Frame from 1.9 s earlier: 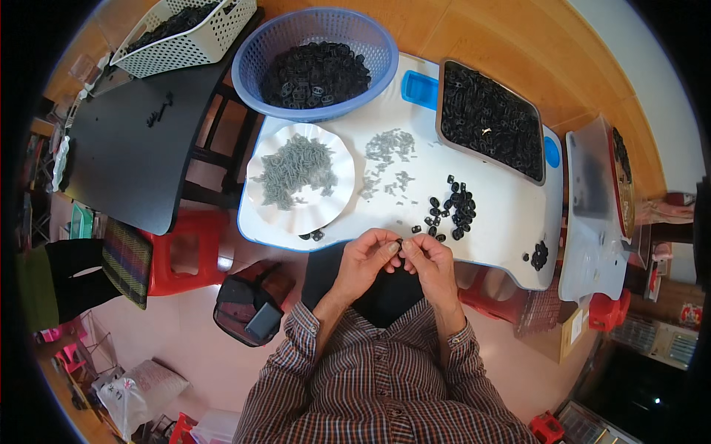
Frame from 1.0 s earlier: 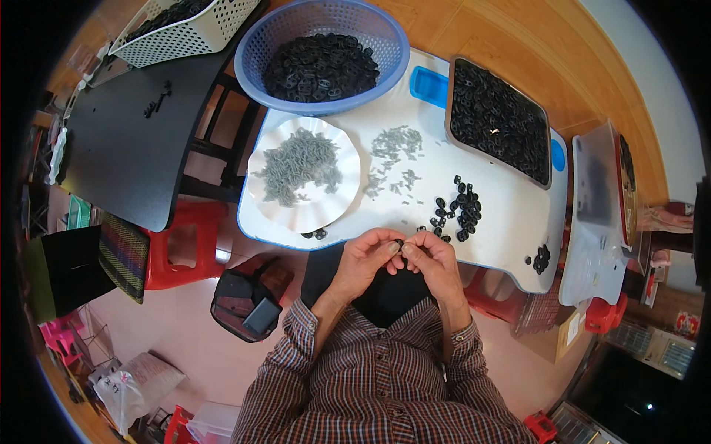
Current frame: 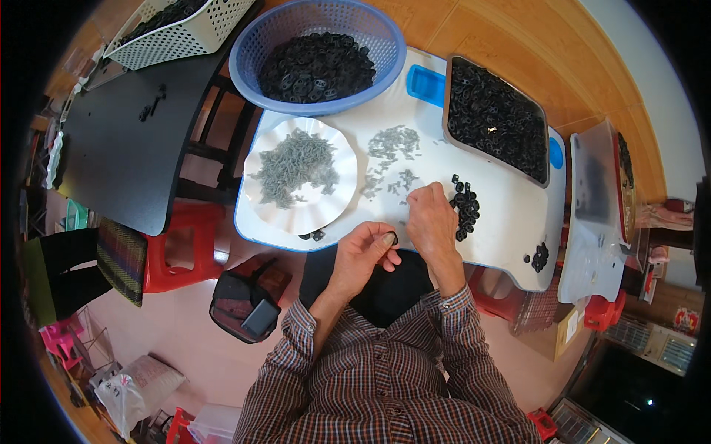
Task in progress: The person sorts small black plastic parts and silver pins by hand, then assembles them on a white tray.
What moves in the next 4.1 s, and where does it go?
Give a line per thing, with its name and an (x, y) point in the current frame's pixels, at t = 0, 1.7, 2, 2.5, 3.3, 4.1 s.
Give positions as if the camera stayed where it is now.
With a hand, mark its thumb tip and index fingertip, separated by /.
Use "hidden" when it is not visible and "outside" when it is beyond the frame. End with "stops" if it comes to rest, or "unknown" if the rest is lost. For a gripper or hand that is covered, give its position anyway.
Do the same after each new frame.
small black oval plastic part: (393, 238) (389, 220) stops
small black slotted plastic part: (433, 220) (433, 220) (433, 220) (432, 219) (406, 245) (403, 248)
left hand: (390, 237)/(394, 232) (405, 253)/(409, 250) (404, 251)/(402, 252) (398, 256)/(396, 258) (389, 237)/(395, 246) (390, 241)/(398, 245)
right hand: (414, 201)/(417, 200) (416, 251)/(407, 262) (425, 243)/(426, 245) (431, 223)/(437, 221) (413, 248)/(409, 240) (410, 251)/(408, 245)

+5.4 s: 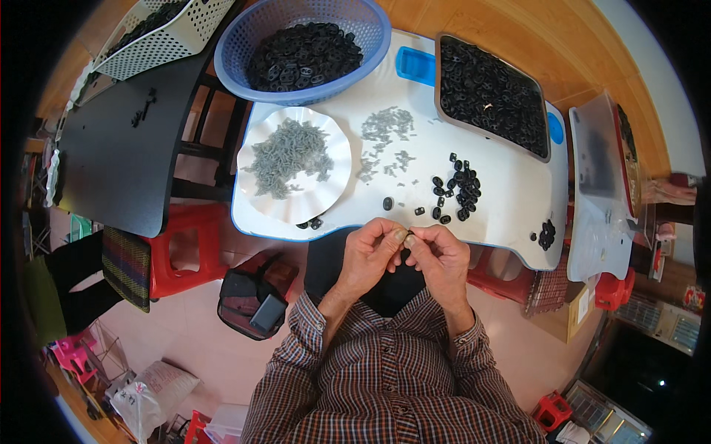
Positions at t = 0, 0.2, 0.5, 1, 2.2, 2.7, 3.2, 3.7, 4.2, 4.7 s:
small black oval plastic part: (388, 203) (388, 203) (388, 203) (388, 203) (388, 203) (400, 212) (413, 223) (415, 233) stops
small black slotted plastic part: (408, 232) (411, 230) (413, 232) (419, 231) (428, 233) (429, 233) (440, 231) (433, 236) (424, 237) (426, 237)
left hand: (401, 231)/(404, 235) (401, 228)/(406, 229) (404, 231)/(406, 233) (408, 230)/(411, 233) (389, 216)/(386, 208) (392, 211)/(388, 200) (414, 233)/(417, 212) (412, 241)/(416, 221) (403, 230)/(411, 220) (412, 246)/(416, 221)
right hand: (412, 239)/(412, 232) (418, 237)/(416, 229) (419, 239)/(417, 229) (425, 238)/(422, 229) (428, 238)/(429, 232) (428, 239)/(428, 231) (442, 237)/(441, 227) (436, 243)/(435, 232) stops

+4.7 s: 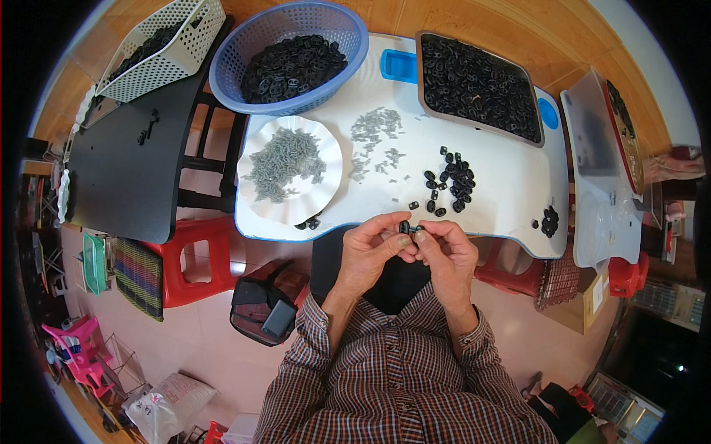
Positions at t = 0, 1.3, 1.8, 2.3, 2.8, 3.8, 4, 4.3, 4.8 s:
small black oval plastic part: (404, 226) (404, 239) (405, 239) (403, 242) (403, 253) (397, 237) (365, 194) (287, 92) hidden
small black slotted plastic part: (417, 229) (408, 239) (407, 239) (405, 242) (405, 253) (398, 237) (366, 194) (288, 92) hidden
left hand: (405, 239)/(407, 215) (404, 247)/(410, 228) (405, 249)/(409, 230) (402, 251)/(408, 234) (405, 262)/(411, 246) (398, 246)/(402, 227) (366, 205)/(368, 187) (292, 103)/(285, 89) (346, 135)/(341, 122)
right hand: (423, 237)/(422, 226) (418, 241)/(415, 235) (417, 239)/(415, 237) (412, 244)/(414, 241) (410, 249)/(412, 250) (409, 239)/(408, 239) (401, 241)/(403, 242) (413, 236)/(417, 237) (441, 219)/(444, 217)

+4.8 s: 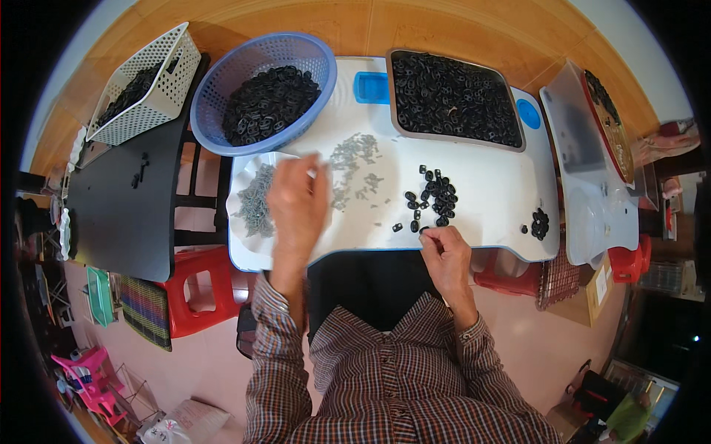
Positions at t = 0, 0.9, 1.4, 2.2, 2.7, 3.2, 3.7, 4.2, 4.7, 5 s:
small black oval plastic part: (424, 229) hidden hidden (403, 240) (396, 241) (393, 240) (393, 241) (386, 243) (393, 238) (392, 238)
left hand: (322, 168)/(316, 157) (405, 195)/(420, 184) (395, 202)/(408, 190) (395, 242)/(399, 233) (388, 239)/(392, 233) (388, 244)/(393, 247) (385, 241)/(392, 248) (378, 238)/(382, 249) (364, 218)/(363, 206) (364, 214)/(365, 206)
right hand: (426, 237)/(429, 235) (433, 226)/(437, 223) (430, 225)/(433, 222) (408, 237)/(406, 237) (405, 241)/(401, 238) (400, 244)/(399, 242) (400, 246)/(398, 239) (395, 248)/(391, 236) (397, 246)/(400, 240) (397, 244)/(400, 240)

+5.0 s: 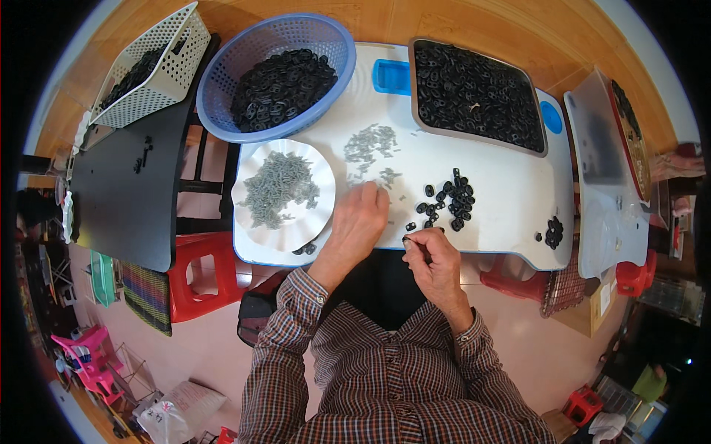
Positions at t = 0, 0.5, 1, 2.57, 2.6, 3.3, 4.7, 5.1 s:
small black oval plastic part: (405, 239) (410, 235) (412, 224) (414, 228) (414, 228) (415, 223) (413, 206) (411, 208)
left hand: (377, 210)/(379, 202) (378, 204)/(378, 197) (403, 229)/(408, 233) (403, 233)/(405, 228) (403, 233)/(405, 228) (404, 233)/(402, 228) (368, 208)/(367, 201) (370, 202)/(370, 198)
right hand: (409, 244)/(413, 240) (412, 241)/(413, 238) (415, 230)/(418, 222) (419, 235)/(419, 225) (419, 235)/(418, 226) (415, 230)/(418, 226) (418, 213)/(421, 208) (414, 217)/(417, 211)

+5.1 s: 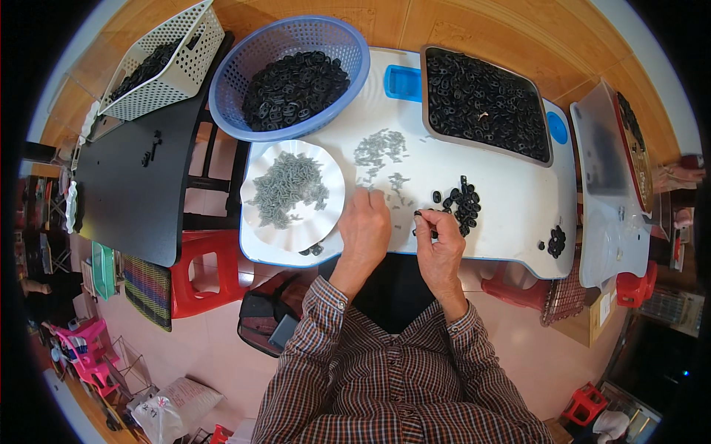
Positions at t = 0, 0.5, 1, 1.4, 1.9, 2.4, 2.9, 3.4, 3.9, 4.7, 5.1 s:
small black oval plastic part: (418, 213) (413, 206) (412, 213) (411, 218) (401, 223) (394, 205) (397, 217) (403, 228) (402, 240) (399, 243) (398, 246)
left hand: (378, 205)/(378, 202) (398, 222)/(396, 218) (402, 228)/(403, 227) (403, 228)/(407, 232) (389, 222)/(398, 231) (373, 221)/(383, 227) (384, 238)/(389, 241) (394, 243)/(400, 243) (383, 238)/(392, 246) (387, 242)/(393, 244) (388, 244)/(393, 247)
right hand: (420, 222)/(424, 216) (415, 213)/(415, 208) (414, 221)/(415, 215) (412, 226)/(415, 221) (404, 229)/(408, 224) (399, 213)/(401, 207) (399, 222)/(402, 216) (405, 233)/(405, 230) (405, 244)/(404, 240) (404, 247)/(403, 243) (402, 251)/(404, 249)

